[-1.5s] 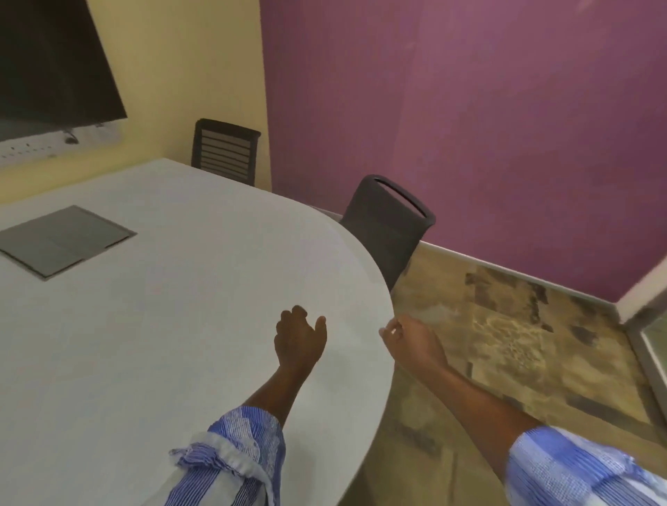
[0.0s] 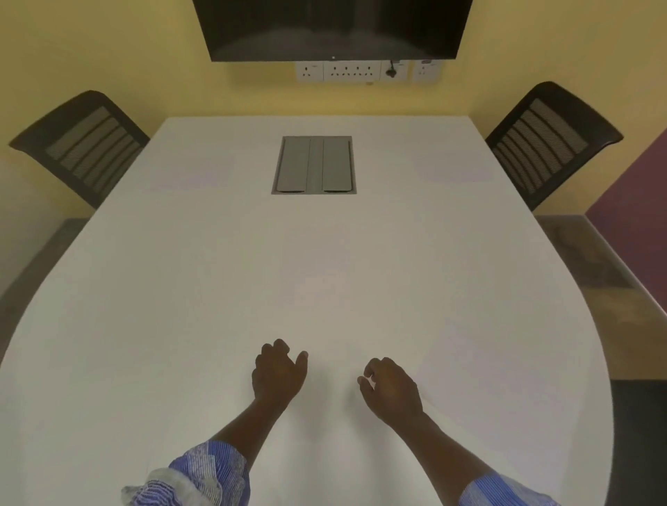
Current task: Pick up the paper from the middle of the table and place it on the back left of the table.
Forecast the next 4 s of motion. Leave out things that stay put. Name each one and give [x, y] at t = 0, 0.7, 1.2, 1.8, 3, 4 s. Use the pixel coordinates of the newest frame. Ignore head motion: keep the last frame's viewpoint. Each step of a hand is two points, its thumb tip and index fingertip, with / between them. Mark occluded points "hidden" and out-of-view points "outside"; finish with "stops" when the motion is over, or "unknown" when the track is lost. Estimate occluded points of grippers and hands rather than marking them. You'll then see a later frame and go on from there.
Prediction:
white sheet of paper: [321, 285] [321, 285] [319, 266] [320, 257] [168, 393] [118, 405]
left hand: [303, 351]/[287, 351] [302, 298]/[276, 305] [299, 278]/[281, 290] [297, 263]/[294, 261] [85, 384]/[88, 382] [83, 416]/[57, 396]
right hand: [363, 375]/[367, 372] [341, 307]/[357, 286] [341, 308]/[355, 287] [347, 279]/[367, 278] [221, 400]/[227, 400] [150, 428]/[150, 438]

